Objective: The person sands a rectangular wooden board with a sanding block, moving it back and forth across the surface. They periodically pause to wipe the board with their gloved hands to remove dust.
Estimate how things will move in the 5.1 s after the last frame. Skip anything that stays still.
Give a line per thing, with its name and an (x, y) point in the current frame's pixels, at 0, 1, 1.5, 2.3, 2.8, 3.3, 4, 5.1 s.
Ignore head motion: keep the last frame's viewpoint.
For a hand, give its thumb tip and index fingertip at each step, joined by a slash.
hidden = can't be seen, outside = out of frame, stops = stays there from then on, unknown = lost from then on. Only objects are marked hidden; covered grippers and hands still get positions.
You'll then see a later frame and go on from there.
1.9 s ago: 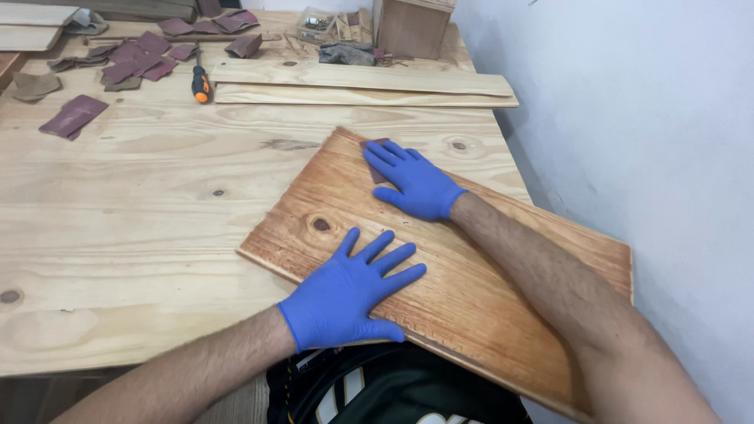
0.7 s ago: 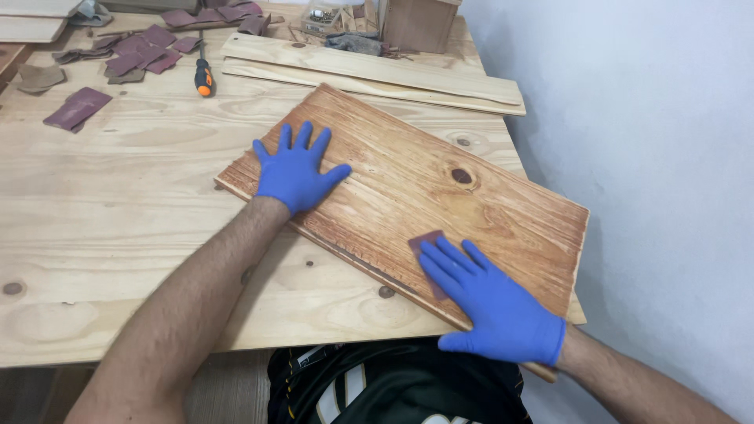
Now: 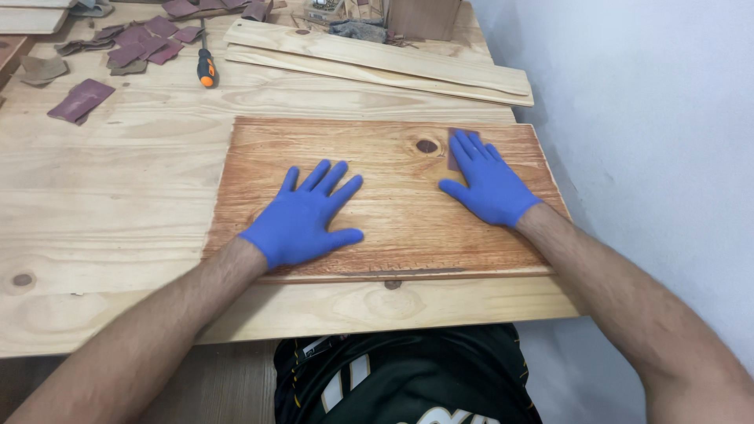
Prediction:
stained rectangular wooden board: (383, 194) (456, 161) stops
maroon sandpaper piece: (464, 150) (452, 122) (413, 189) (438, 117) hidden hidden hidden hidden
left hand: (364, 225)/(357, 174) (371, 129)/(357, 102) (383, 143)/(378, 94) (410, 79)/(404, 38) (386, 64)/(366, 51) (390, 64)/(372, 56) (483, 117)/(472, 103) (484, 121)/(474, 101)
right hand: (437, 186)/(446, 141) (412, 146)/(434, 107) (392, 262)/(390, 189) (407, 204)/(415, 128) (419, 98)/(444, 62) (381, 170)/(396, 117) (430, 218)/(473, 174) (453, 223)/(508, 185)

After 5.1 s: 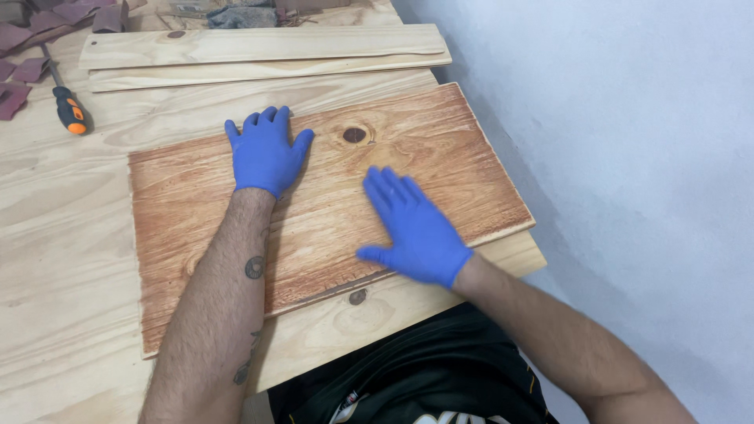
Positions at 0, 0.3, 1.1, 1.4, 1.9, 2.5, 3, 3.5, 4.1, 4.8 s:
maroon sandpaper piece: hidden hidden hidden (436, 194) (481, 206) (479, 178) (490, 191) (510, 199) (449, 122) (410, 103)
left hand: (310, 126)/(286, 109) (311, 128)/(288, 109) (311, 127)/(287, 108) (350, 156)/(342, 125) (493, 279)/(497, 221) (496, 245)/(492, 191) (484, 249)/(490, 195) (494, 252)/(511, 203) (460, 187)/(465, 141) (456, 158)/(439, 113)
right hand: (359, 249)/(373, 179) (415, 189)/(433, 142) (402, 232)/(426, 173) (430, 217)/(433, 157) (508, 243)/(536, 200) (505, 251)/(501, 213) (503, 251)/(497, 217) (500, 252)/(491, 235) (505, 249)/(496, 220) (506, 248)/(496, 219)

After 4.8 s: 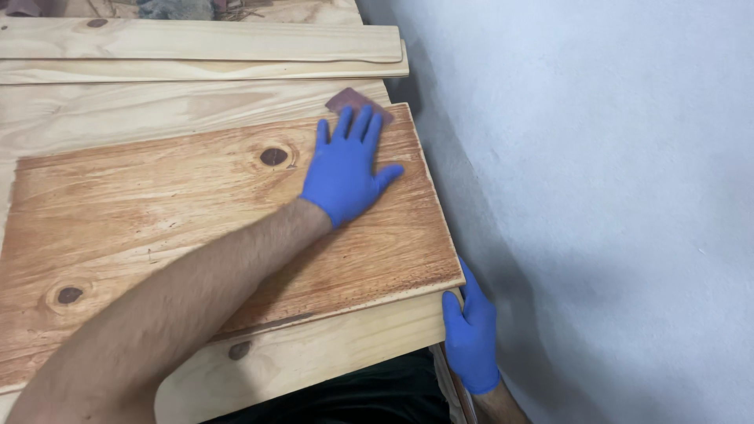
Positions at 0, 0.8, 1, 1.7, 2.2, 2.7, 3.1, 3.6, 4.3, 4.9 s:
maroon sandpaper piece: (359, 112) (401, 179) (365, 131) (430, 160) (397, 194) (375, 123) (350, 97) (297, 136) (412, 280) (361, 240)
left hand: (408, 179)/(396, 124) (403, 232)/(417, 172) (404, 196)/(396, 129) (437, 212)/(446, 156) (428, 254)/(409, 192) (419, 183)/(399, 120) (388, 146)/(374, 97) (358, 214)/(345, 147) (391, 379)/(429, 293) (365, 327)/(376, 242)
right hand: (451, 292)/(450, 254) (452, 287)/(451, 254) (452, 289)/(452, 254) (451, 287)/(450, 253) (451, 285)/(450, 252) (452, 285)/(451, 252) (453, 286)/(453, 252) (458, 286)/(454, 254) (466, 284)/(454, 259) (470, 281)/(463, 255)

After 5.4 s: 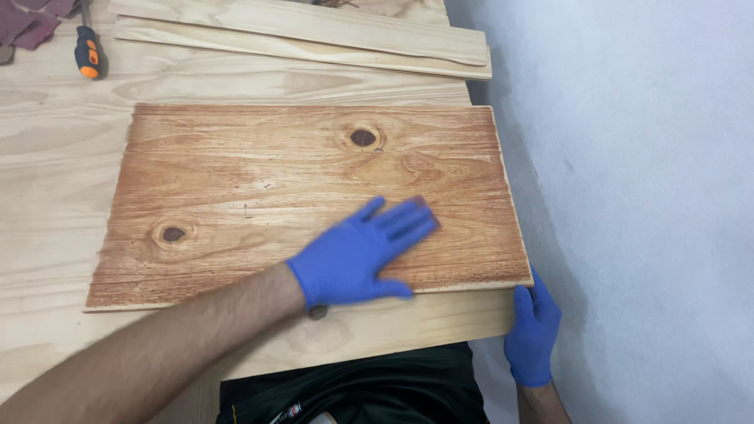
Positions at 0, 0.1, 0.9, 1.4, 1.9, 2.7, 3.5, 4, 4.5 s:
stained rectangular wooden board: (313, 198) (313, 198) (313, 198) (313, 198) (313, 198) (313, 198) (313, 198) (313, 198) (252, 203)
maroon sandpaper piece: (418, 216) (385, 148) (303, 94) (252, 109) (300, 154) (345, 196) (341, 161) (280, 178) (259, 215)
left hand: (413, 295)/(437, 221) (401, 219)/(409, 152) (363, 131)/(321, 87) (321, 134)/(274, 96) (371, 216)/(338, 157) (381, 274)/(360, 196) (380, 219)/(349, 153) (313, 231)/(277, 164) (88, 219)/(38, 189)
right hand: (524, 287)/(516, 261) (524, 286)/(516, 261) (518, 172)/(511, 148) (423, 207)/(415, 156) (413, 180)/(412, 144) (412, 186)/(410, 145) (416, 179)/(413, 137) (392, 188)/(388, 142) (276, 267)/(256, 194)

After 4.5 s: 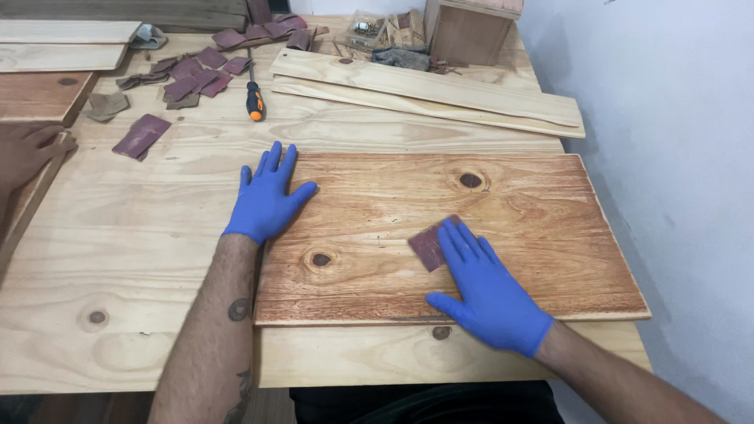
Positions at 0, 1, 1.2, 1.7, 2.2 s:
stained rectangular wooden board: (439, 232) (471, 241) stops
maroon sandpaper piece: (438, 244) (466, 234) (492, 169) (475, 305) (469, 166)
left hand: (316, 184)/(294, 149) (342, 181)/(314, 148) (351, 188)/(323, 153) stops
right hand: (430, 293)/(444, 227) (456, 289)/(453, 223) (469, 204)/(488, 162) (468, 385)/(466, 285) (437, 207)/(467, 161)

